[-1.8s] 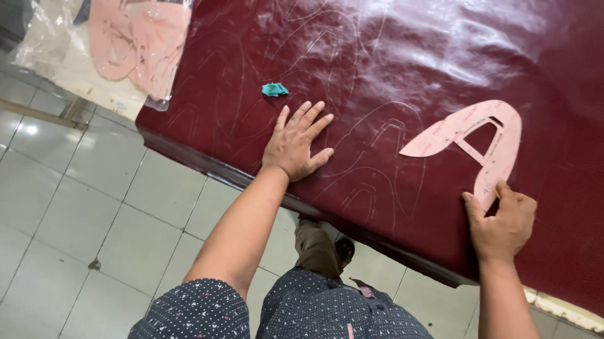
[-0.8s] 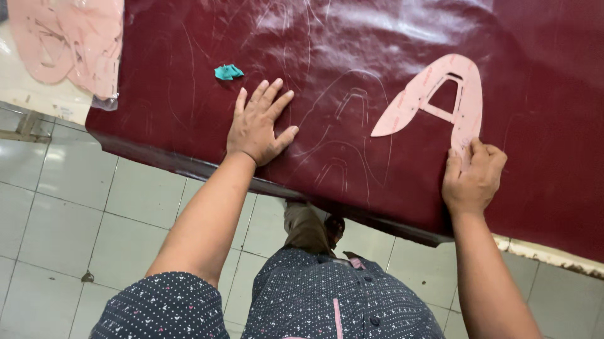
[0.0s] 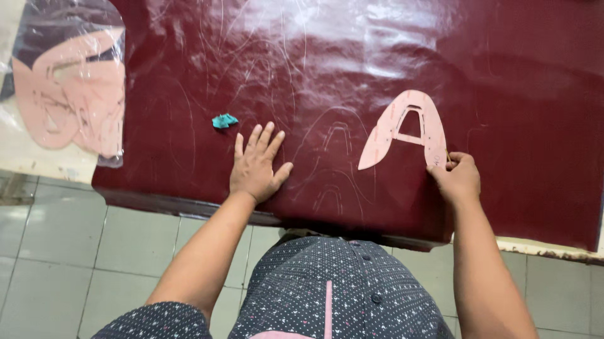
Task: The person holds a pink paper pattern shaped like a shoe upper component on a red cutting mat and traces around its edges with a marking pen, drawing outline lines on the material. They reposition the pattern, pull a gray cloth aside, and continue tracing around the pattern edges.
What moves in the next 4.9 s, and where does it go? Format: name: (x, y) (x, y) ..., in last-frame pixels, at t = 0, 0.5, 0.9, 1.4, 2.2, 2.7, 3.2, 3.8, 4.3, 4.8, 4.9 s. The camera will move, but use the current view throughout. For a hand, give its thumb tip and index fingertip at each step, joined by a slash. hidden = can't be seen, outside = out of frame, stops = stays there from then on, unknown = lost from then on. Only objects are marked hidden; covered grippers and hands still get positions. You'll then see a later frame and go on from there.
pink shoe-upper pattern: (408, 138) (403, 151) (423, 68) (355, 90) (343, 104) (341, 106) stops
thin gold marking pen: (449, 161) (430, 147) (415, 136) (397, 122) (388, 128) (385, 134) (385, 136) stops
left hand: (291, 165)/(281, 130) (289, 171)/(280, 137) (296, 153)/(290, 125) (305, 130)/(306, 106) (297, 127)/(300, 104) (295, 125)/(299, 106) (289, 122)/(298, 108) (295, 129)/(299, 109) (296, 131)/(299, 110) unknown
right hand: (426, 163)/(454, 149) (423, 167)/(447, 159) (424, 127)/(435, 116) (381, 125)/(396, 105) (374, 136)/(383, 117) (381, 139)/(381, 121) (380, 140)/(380, 122) (381, 139)/(381, 121) (380, 140)/(381, 121) (371, 151)/(379, 123) (371, 150)/(381, 121)

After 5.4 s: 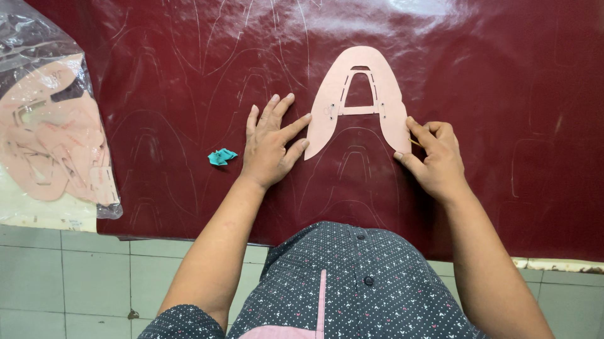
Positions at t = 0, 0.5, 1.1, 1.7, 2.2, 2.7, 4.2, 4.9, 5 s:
thin gold marking pen: (416, 143) (416, 144) (417, 144) (417, 145) (417, 144) hidden (378, 41) (432, 162) (431, 163)
left hand: (307, 143)/(310, 119) (307, 145)/(310, 120) (307, 145)/(310, 119) (307, 145)/(310, 119) (311, 144)/(318, 127) (383, 162)/(397, 118) (388, 159)/(396, 117) (386, 161)/(394, 115) (383, 161)/(387, 113)
right hand: (397, 157)/(409, 121) (398, 158)/(408, 122) (398, 157)/(409, 122) (398, 158)/(409, 123) (398, 158)/(408, 122) (401, 147)/(409, 119) (374, 39)/(377, 39) (430, 163)/(431, 158) (429, 164)/(430, 160)

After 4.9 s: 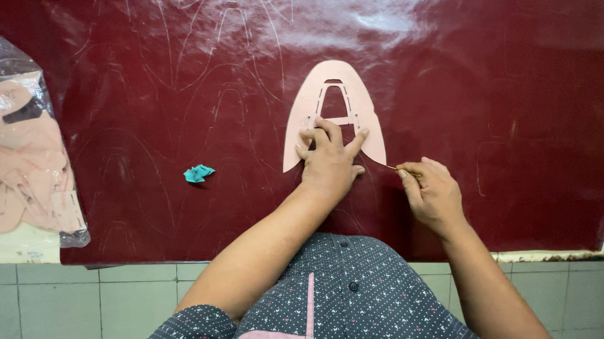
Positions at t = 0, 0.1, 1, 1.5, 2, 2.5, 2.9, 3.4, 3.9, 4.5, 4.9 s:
thin gold marking pen: (403, 170) (403, 172) (367, 125) (372, 119) (364, 85) (334, 113) (336, 118) (320, 128) (294, 165) (331, 98) (332, 81)
left hand: (361, 172)/(365, 128) (358, 172)/(359, 126) (322, 155)/(321, 125) (304, 147)/(315, 122) (302, 144)/(309, 121) (299, 137)/(308, 122) (299, 140)/(305, 125) (298, 142)/(305, 126) (297, 142)/(304, 124) (313, 137)/(309, 125) (312, 134)/(312, 110)
right hand: (402, 172)/(403, 167) (400, 173)/(401, 169) (362, 128)/(363, 124) (364, 120)/(364, 117) (354, 87)/(357, 83) (330, 112)/(330, 110) (332, 120)/(333, 115) (323, 135)/(321, 129) (299, 176)/(295, 168) (327, 99)/(328, 96) (332, 81)/(333, 78)

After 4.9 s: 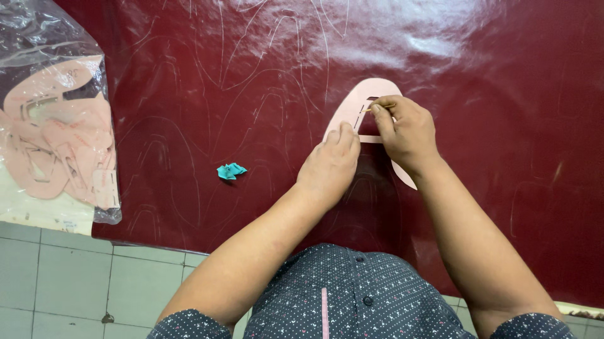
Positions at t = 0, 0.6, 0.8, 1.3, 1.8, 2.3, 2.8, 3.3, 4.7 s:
pink shoe-upper pattern: (371, 139) (371, 139) (371, 139) (371, 139) (371, 139) (371, 139) (371, 139) (371, 139) (346, 161)
thin gold marking pen: (376, 107) (381, 98) (399, 99) (405, 110) (408, 118) (418, 135) (416, 150) (390, 133) (407, 143)
left hand: (346, 156)/(350, 132) (348, 161)/(370, 139) (350, 161)/(367, 136) (347, 163)/(368, 137) (346, 163)/(367, 137) (348, 162)/(368, 138) (346, 162)/(365, 140) (329, 160)/(340, 146) (323, 161)/(320, 144)
right hand: (375, 108)/(376, 105) (386, 98)/(387, 95) (393, 96)/(396, 94) (403, 111)/(403, 105) (404, 116)/(406, 115) (414, 132)/(415, 130) (414, 150)/(414, 148) (391, 137)/(389, 131) (415, 130)/(399, 143)

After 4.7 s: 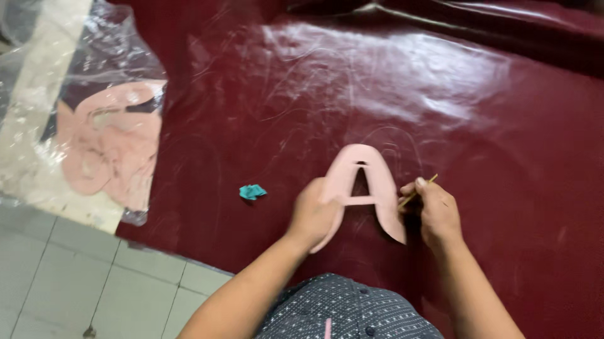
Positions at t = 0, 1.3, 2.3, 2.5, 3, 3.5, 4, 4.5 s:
pink shoe-upper pattern: (359, 201) (290, 174) (355, 283) (369, 317) (377, 277) (351, 226) (288, 200) (274, 170)
thin gold marking pen: (417, 191) (441, 174) (443, 273) (441, 276) (435, 283) (397, 256) (345, 228) (328, 199)
small crumpled teal scrap: (252, 192) (252, 192) (252, 192) (252, 192) (252, 192) (246, 207) (106, 194) outside
clear plastic bag of patterns: (87, 118) (87, 118) (87, 118) (87, 118) (87, 118) (87, 118) (87, 118) (111, 127)
left hand: (338, 197)/(336, 182) (264, 185)/(250, 171) (321, 263)/(326, 249) (338, 312)/(343, 288) (320, 314)/(316, 291) (265, 191)/(266, 182) (168, 176)/(171, 183) (69, 176)/(79, 179)
right hand: (425, 180)/(409, 190) (432, 174)/(422, 175) (436, 274)/(444, 264) (434, 278)/(436, 267) (421, 291)/(413, 282) (385, 259)/(382, 253) (330, 235)/(329, 226) (315, 205)/(318, 196)

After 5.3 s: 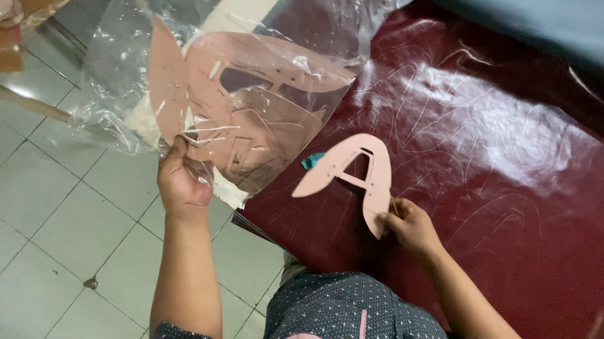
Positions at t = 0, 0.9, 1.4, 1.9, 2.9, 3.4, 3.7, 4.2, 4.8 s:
pink shoe-upper pattern: (351, 179) (316, 137) stops
thin gold marking pen: (394, 206) (388, 160) (427, 190) (518, 202) (453, 238) (494, 307) outside outside outside
clear plastic bag of patterns: (231, 99) (314, 171) (313, 167) (243, 114) (245, 83) stops
pink shoe-upper pattern marked 38: hidden hidden (365, 171) (493, 154) (311, 147) (350, 178) (392, 228) outside outside
pink shoe-upper pattern: hidden hidden hidden (481, 159) (417, 208) (458, 261) (541, 328) outside outside
left hand: (177, 139)/(181, 127) (227, 175)/(229, 170) (245, 168)/(248, 157) (209, 143)/(205, 132) (265, 160)/(271, 158) (305, 188)/(309, 184) (346, 235)/(350, 224) outside (436, 314)/(447, 285)
right hand: (382, 213)/(381, 206) (407, 166)/(391, 169) (406, 190)/(411, 188) (494, 190)/(495, 191) (448, 239)/(436, 237) (481, 299)/(478, 296) outside outside outside

